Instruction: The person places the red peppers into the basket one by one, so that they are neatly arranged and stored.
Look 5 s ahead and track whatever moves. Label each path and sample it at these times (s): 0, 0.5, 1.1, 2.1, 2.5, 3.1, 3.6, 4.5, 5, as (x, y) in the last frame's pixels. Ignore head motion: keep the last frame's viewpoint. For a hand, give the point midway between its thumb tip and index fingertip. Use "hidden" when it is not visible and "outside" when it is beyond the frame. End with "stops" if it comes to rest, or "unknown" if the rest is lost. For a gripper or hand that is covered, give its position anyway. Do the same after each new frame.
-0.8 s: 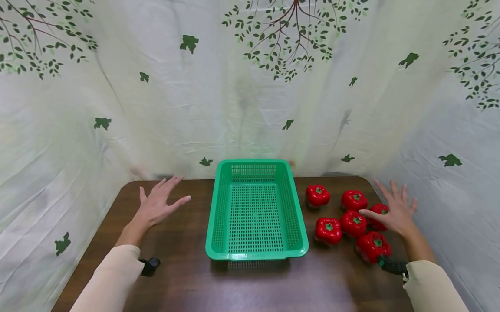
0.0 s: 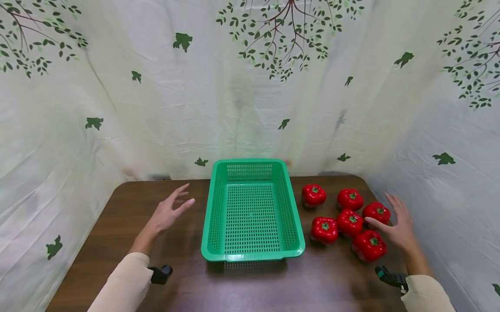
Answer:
red bell pepper: (377, 214) (377, 214) (377, 214) (377, 214) (376, 212) (377, 212) (381, 207) (379, 200) (368, 195)
left hand: (183, 192) (188, 198) (196, 208) (202, 214) stops
right hand: (371, 205) (373, 209) (375, 212) (373, 212) (371, 213) (372, 214) (375, 208) (377, 196) (366, 190)

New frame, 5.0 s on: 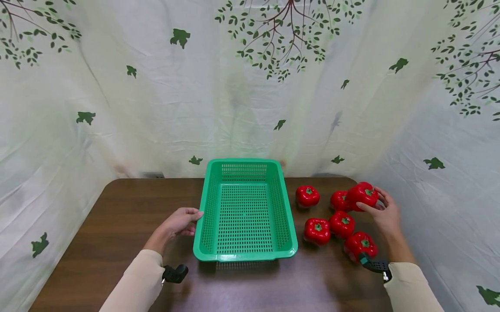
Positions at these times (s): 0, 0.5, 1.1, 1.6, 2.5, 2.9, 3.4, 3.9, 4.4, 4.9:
red bell pepper: (362, 197) (347, 192) (320, 185) (302, 182) (279, 184) (271, 182) (258, 183) (250, 180) (241, 179) (234, 180)
right hand: (359, 192) (343, 189) (317, 183) (299, 180) (277, 182) (268, 181) (255, 180) (247, 178) (237, 177) (230, 179)

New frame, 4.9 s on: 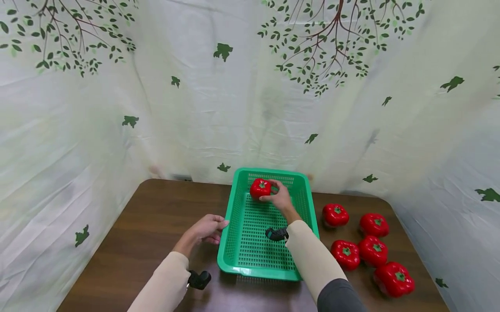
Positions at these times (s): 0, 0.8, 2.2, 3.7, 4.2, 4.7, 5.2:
right hand: (257, 188) (249, 188) (259, 188) (312, 213) (329, 223) (350, 229) (371, 239)

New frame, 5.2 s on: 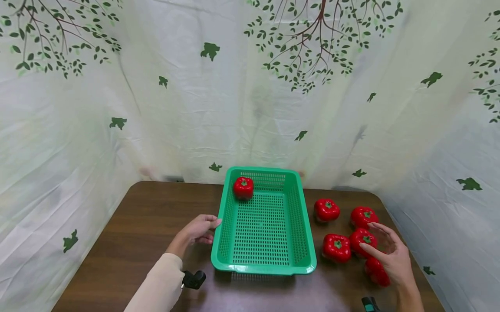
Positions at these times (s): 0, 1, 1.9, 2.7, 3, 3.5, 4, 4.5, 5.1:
red bell pepper: (381, 270) (381, 270) (384, 269) (392, 262) (397, 254) (395, 240) (385, 225) (357, 210) (330, 198)
right hand: (360, 231) (373, 250) (373, 258) (383, 252) (387, 244) (387, 232) (374, 218) (346, 202) (322, 193)

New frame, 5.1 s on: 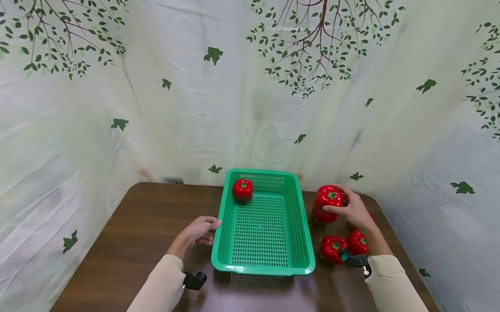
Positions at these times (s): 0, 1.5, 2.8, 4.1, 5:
red bell pepper: (330, 199) (271, 195) (246, 206) (240, 206) (241, 207)
right hand: (321, 195) (264, 191) (238, 204) (237, 204) (264, 200)

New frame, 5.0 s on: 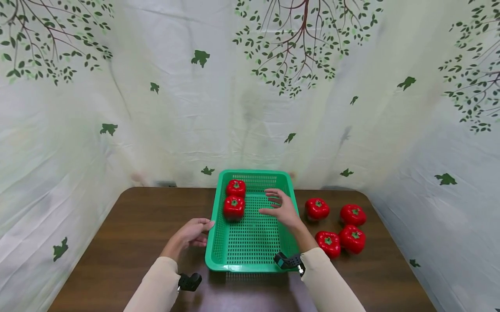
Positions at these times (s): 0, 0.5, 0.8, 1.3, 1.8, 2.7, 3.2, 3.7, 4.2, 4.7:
red bell pepper: (352, 239) (352, 239) (352, 239) (352, 239) (352, 239) (352, 239) (352, 239) (352, 238) (355, 234) (356, 225)
right hand: (256, 200) (271, 200) (278, 203) (295, 206) (317, 211) (347, 227) (347, 229) (346, 235) (351, 230) (351, 220)

